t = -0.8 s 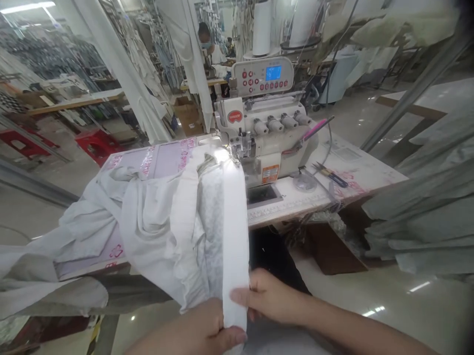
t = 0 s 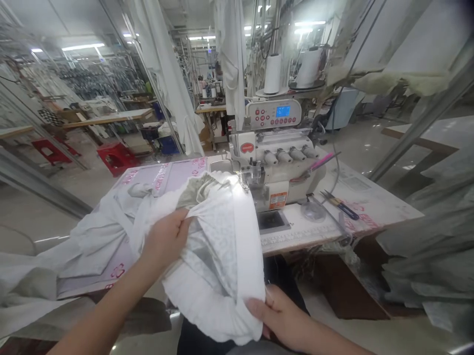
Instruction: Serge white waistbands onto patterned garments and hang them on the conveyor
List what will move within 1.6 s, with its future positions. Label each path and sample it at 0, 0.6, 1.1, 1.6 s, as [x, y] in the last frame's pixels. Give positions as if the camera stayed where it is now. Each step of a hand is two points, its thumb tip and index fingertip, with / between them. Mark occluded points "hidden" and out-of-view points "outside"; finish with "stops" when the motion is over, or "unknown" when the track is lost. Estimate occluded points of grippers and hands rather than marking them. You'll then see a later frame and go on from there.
white patterned garment with waistband: [174, 237] [177, 211] [174, 208] [157, 212]
left hand: [189, 218]/[182, 230] [213, 198]/[209, 186] [225, 209]/[239, 196] [205, 212]/[212, 208]
right hand: [249, 303]/[256, 332] [242, 225]/[251, 244] [249, 212]/[246, 223] [349, 207]/[345, 206]

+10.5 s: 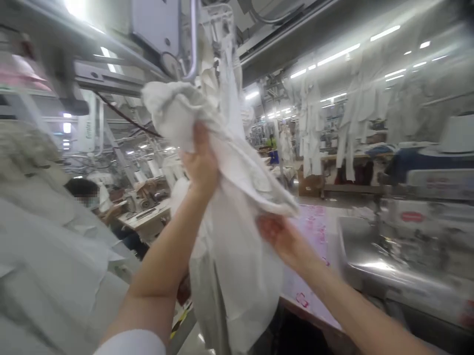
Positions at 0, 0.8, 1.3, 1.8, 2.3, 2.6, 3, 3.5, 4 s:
white patterned garment with waistband: [233, 212] [275, 240] [292, 251] [305, 249] [313, 253] [316, 255] [306, 251] [315, 258] [335, 265]

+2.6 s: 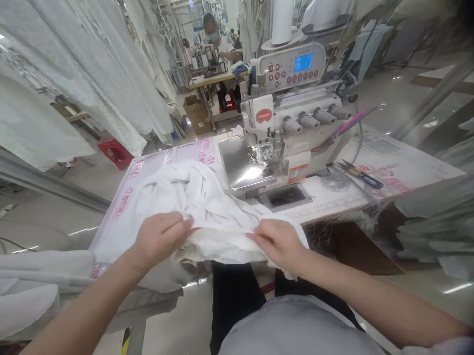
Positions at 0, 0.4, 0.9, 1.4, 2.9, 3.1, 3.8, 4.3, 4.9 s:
white patterned garment with waistband: [196, 215] [187, 216] [197, 218] [218, 210] [207, 209] [210, 226] [206, 235] [210, 237] [207, 242]
left hand: [196, 230]/[198, 229] [184, 239]/[189, 238] [239, 152]/[238, 157] [250, 148]/[252, 151] [274, 242]/[271, 249] [288, 328]/[281, 351] [276, 317]/[279, 296] [282, 322]/[282, 340] [234, 210]/[224, 201]
right hand: [247, 238]/[259, 247] [239, 240]/[253, 251] [241, 204]/[246, 216] [271, 198]/[269, 209] [273, 188]/[281, 199] [278, 287]/[291, 297] [276, 342]/[281, 350] [275, 292]/[283, 302] [301, 329]/[315, 340]

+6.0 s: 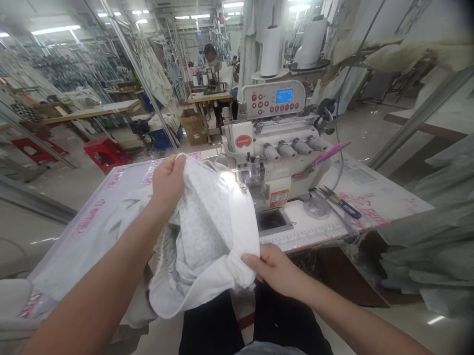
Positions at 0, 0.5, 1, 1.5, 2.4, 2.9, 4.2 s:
white patterned garment with waistband: [174, 242] [168, 234] [169, 255] [166, 274] [164, 287] [168, 294] [170, 272]
left hand: [183, 157]/[185, 170] [237, 278]/[234, 289] [238, 298]/[245, 313] outside/[238, 353] outside outside [179, 220]/[180, 232]
right hand: [243, 256]/[258, 272] [241, 229]/[248, 241] [244, 303]/[249, 315] outside outside outside outside

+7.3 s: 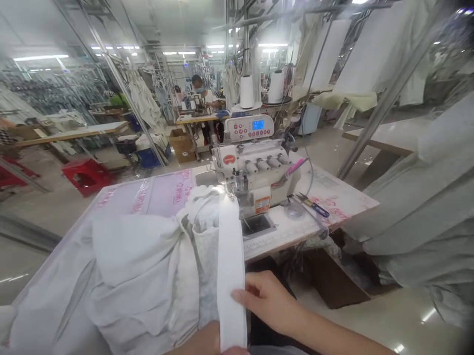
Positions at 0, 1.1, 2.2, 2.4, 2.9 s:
white patterned garment with waistband: [152, 281] [147, 268] [163, 257] [164, 252] [154, 251]
right hand: [235, 297]/[252, 308] [237, 283]/[245, 303] [236, 254]/[238, 269] [233, 234]/[233, 246] [231, 217]/[232, 225]

